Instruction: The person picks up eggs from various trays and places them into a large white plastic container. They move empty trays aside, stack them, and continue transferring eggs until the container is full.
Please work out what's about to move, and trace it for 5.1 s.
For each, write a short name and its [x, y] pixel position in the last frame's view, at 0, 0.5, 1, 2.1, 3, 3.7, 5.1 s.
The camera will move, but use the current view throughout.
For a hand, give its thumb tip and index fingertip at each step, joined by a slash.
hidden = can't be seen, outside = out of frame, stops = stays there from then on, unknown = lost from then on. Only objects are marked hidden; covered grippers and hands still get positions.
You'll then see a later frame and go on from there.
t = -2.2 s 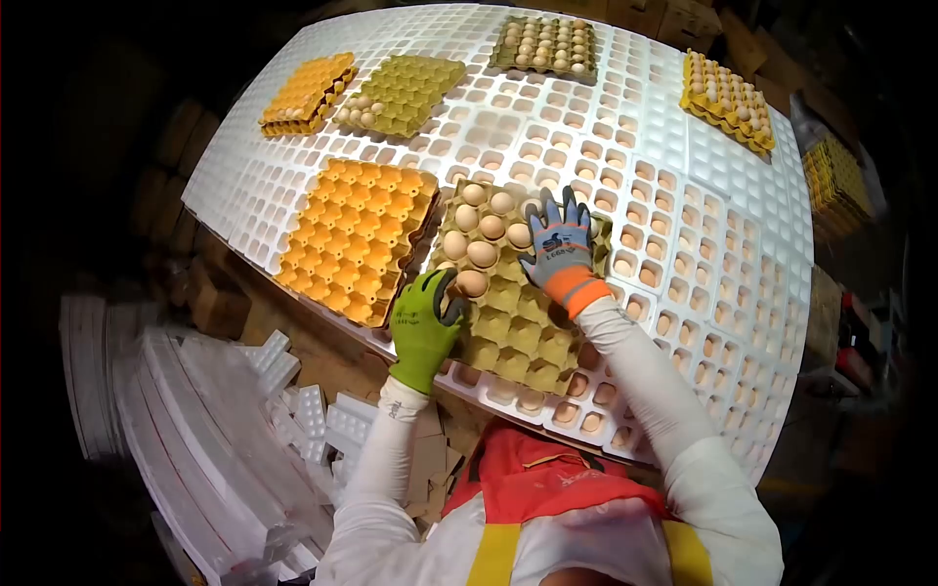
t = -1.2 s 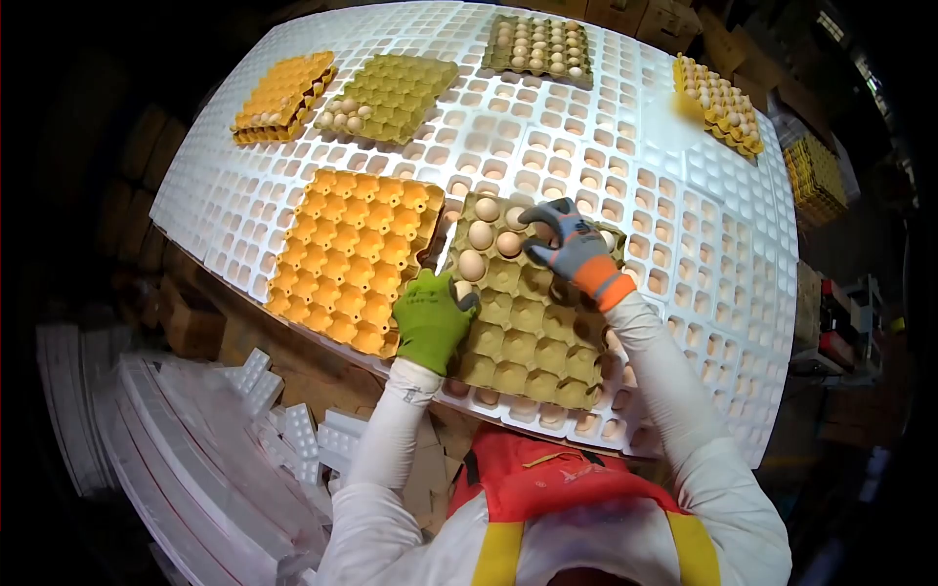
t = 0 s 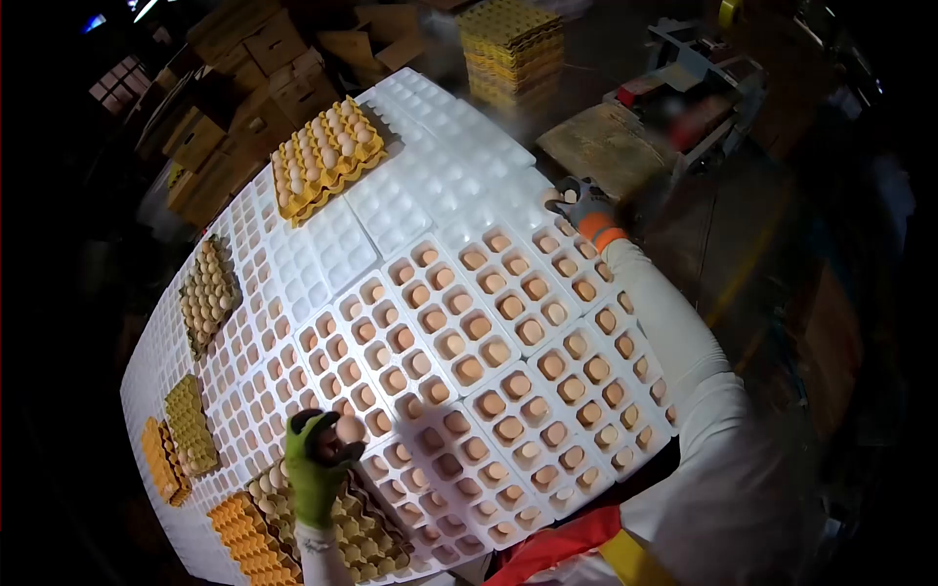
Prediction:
handful of eggs: [558, 198] [541, 181] hidden hidden hidden hidden hidden
handful of eggs: hidden hidden hidden [256, 519] [247, 498] [225, 500] [283, 317]
handful of eggs: hidden hidden hidden [299, 463] [258, 480] [276, 452] hidden
left hand: [359, 448]/[332, 420] [461, 228]/[460, 212] [517, 196]/[508, 175] [263, 525]/[243, 511] [253, 506]/[244, 491] [224, 504]/[213, 486] [290, 327]/[281, 313]
right hand: [548, 210]/[555, 196] [525, 187]/[519, 174] [533, 190]/[544, 171] [315, 470]/[287, 452] [261, 491]/[250, 469] [265, 444]/[268, 435] [312, 288]/[310, 275]

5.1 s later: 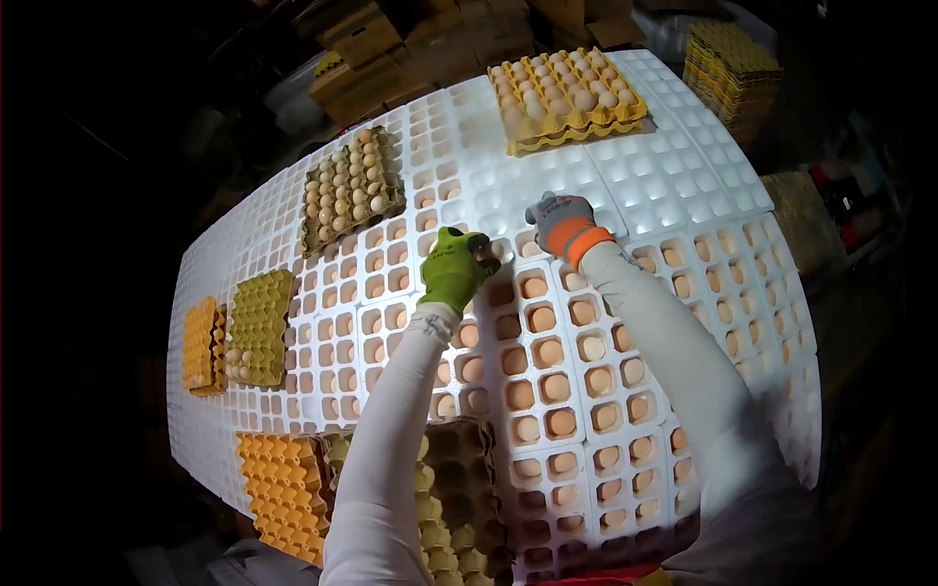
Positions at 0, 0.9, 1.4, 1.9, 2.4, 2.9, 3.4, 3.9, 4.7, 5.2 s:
olive green pulp egg tray: [437, 505] [437, 505] [437, 505] [397, 500] [289, 493] stops
brown pulp egg tray: hidden hidden hidden hidden [366, 541] [422, 494] [493, 513] [792, 428] [728, 310] [725, 345]
left hand: [488, 269]/[481, 247] [488, 206]/[485, 196] [313, 553]/[305, 542] [321, 571]/[302, 554] [252, 532]/[239, 518] [359, 498]/[348, 488] [389, 527]/[392, 517] [770, 474]/[762, 469] [768, 264]/[755, 254] [834, 391]/[835, 379]
right hand: [531, 233]/[529, 217] [558, 229]/[555, 213] [487, 430]/[479, 399] [430, 569]/[424, 535] [376, 565]/[358, 541] [465, 492]/[515, 459] [539, 532]/[601, 480] [828, 413]/[834, 382] [773, 318]/[758, 284] [814, 292]/[808, 284]

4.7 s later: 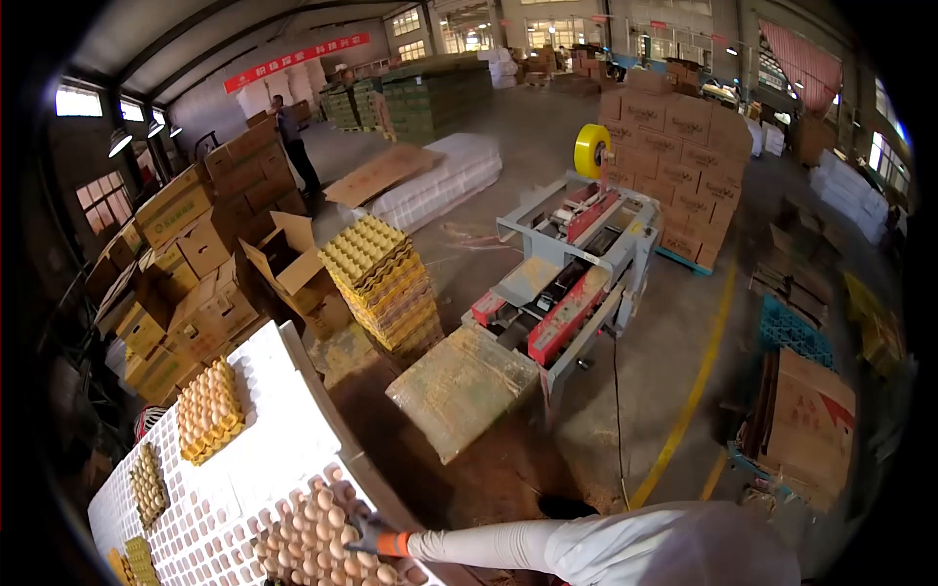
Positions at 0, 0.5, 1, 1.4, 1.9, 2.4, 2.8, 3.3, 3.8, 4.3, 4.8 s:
brown pulp egg tray: [315, 545] [327, 566] stops
handful of eggs: hidden hidden hidden hidden hidden hidden [348, 577] [333, 565] [318, 553] [283, 457] hidden
handful of eggs: hidden hidden hidden hidden [326, 528] [309, 528] [297, 527] [320, 513] [325, 438] [301, 424] hidden
left hand: [277, 529]/[273, 522] outside [393, 573]/[372, 572] [391, 576]/[371, 575] unknown
right hand: [341, 547]/[347, 516] [379, 517]/[370, 512] [351, 537]/[337, 547] [338, 520]/[334, 523] [326, 527]/[323, 529] [327, 539]/[325, 541] [326, 531]/[318, 533] [315, 511]/[315, 515] [327, 443]/[322, 436] [295, 434]/[284, 425] [295, 419]/[288, 397]

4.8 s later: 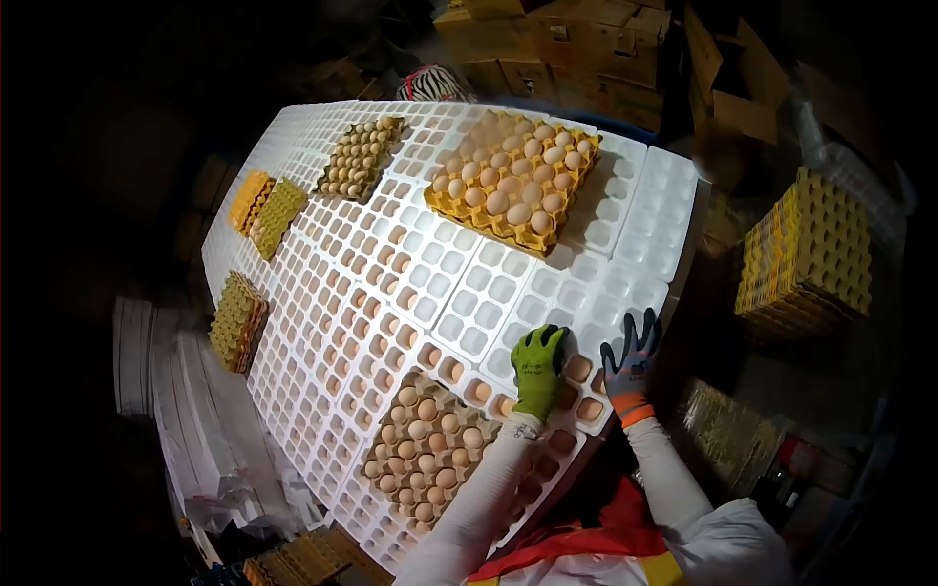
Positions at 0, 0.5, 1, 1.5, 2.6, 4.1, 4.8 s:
handful of eggs: hidden hidden [455, 467] [470, 486] [470, 502] [515, 446] [634, 326]
handful of eggs: hidden hidden hidden [395, 516] [439, 484] [424, 472] [569, 317]
left hand: [557, 355]/[563, 329] [520, 505]/[517, 484] [428, 506]/[419, 495] [402, 514]/[398, 499] [449, 491]/[434, 474] [423, 477]/[425, 463] [581, 334]/[585, 314]
right hand: [607, 348]/[631, 316] [558, 398]/[559, 376] [468, 468]/[451, 449] [464, 498]/[456, 481] [462, 502]/[458, 481] [518, 440]/[510, 430] [623, 325]/[626, 302]

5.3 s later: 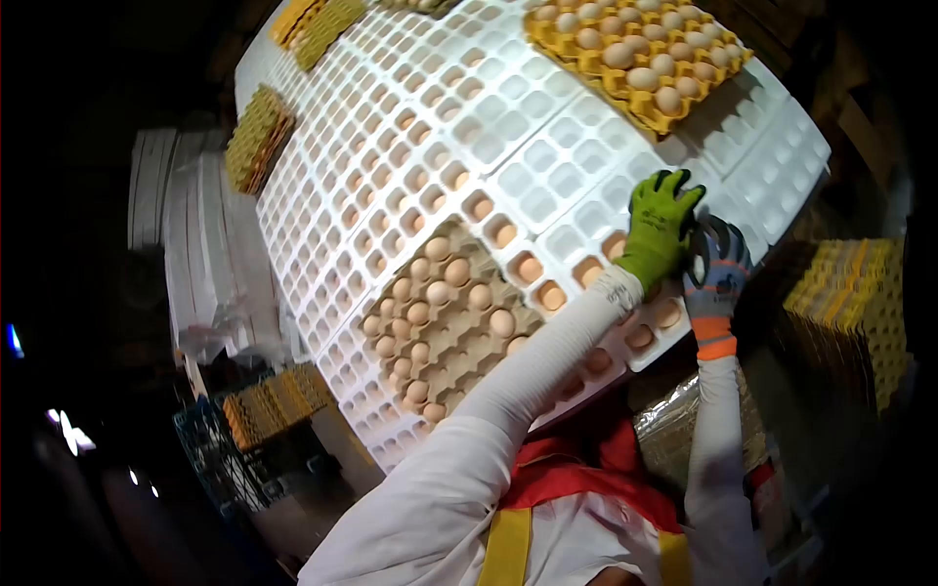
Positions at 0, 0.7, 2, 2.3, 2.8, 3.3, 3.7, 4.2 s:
handful of eggs: hidden hidden [369, 389] [349, 364] [351, 372] [354, 380] [372, 383] hidden
handful of eggs: hidden hidden [413, 356] [412, 377] [392, 354] [374, 331] [372, 327] [370, 321]
left hand: [686, 224]/[696, 193] [360, 409]/[353, 393] [372, 397]/[369, 377] [375, 376]/[358, 359] [378, 363]/[365, 352] [346, 388]/[353, 372] [379, 403]/[361, 379] [352, 367]/[358, 343]
right hand: [690, 258]/[707, 225] [751, 411]/[792, 390] [423, 363]/[410, 345] [409, 373]/[408, 360] [404, 353]/[389, 337] [369, 354]/[361, 321] [364, 333]/[358, 323] [379, 325]/[379, 304]

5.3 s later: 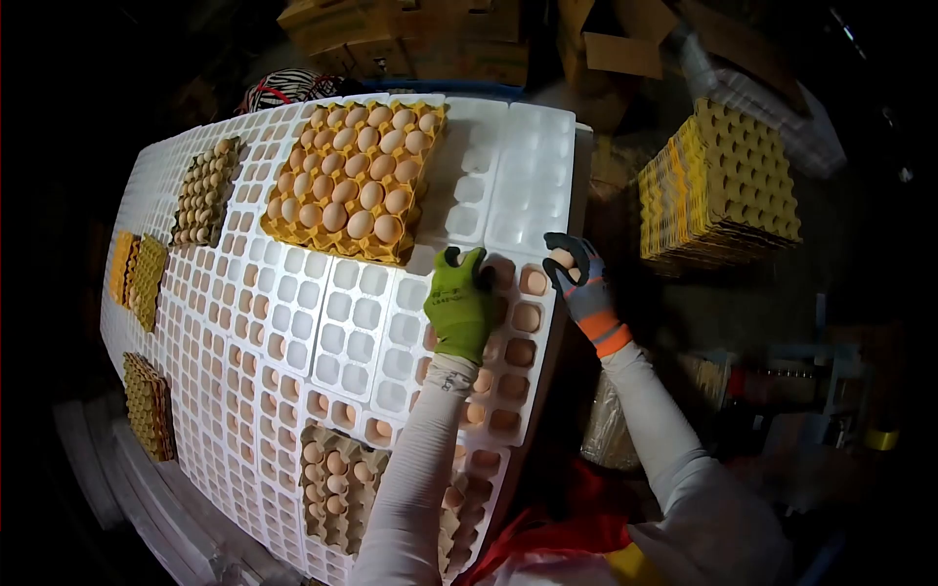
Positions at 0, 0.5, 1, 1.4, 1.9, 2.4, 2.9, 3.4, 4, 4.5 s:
handful of eggs: hidden hidden hidden hidden [377, 552] [378, 553] [379, 554] [331, 549] [308, 554] hidden
handful of eggs: hidden hidden hidden hidden hidden [391, 495] [443, 506] [409, 511] [414, 505] [439, 523]
left hand: [487, 272]/[479, 254] [517, 216]/[525, 190] [491, 289]/[463, 247] [416, 394]/[404, 368] [331, 575]/[318, 569] [391, 554]/[372, 547] [390, 557]/[370, 551] [340, 545]/[330, 534] [299, 559]/[292, 542] [319, 493]/[310, 487]
right hand: [546, 265]/[549, 238] [540, 171]/[546, 156] [527, 199]/[549, 170] [402, 372]/[404, 325] [405, 500]/[385, 478] [393, 505]/[392, 480] [459, 511]/[438, 506] [420, 516]/[397, 505] [420, 521]/[410, 493] [439, 528]/[425, 507]

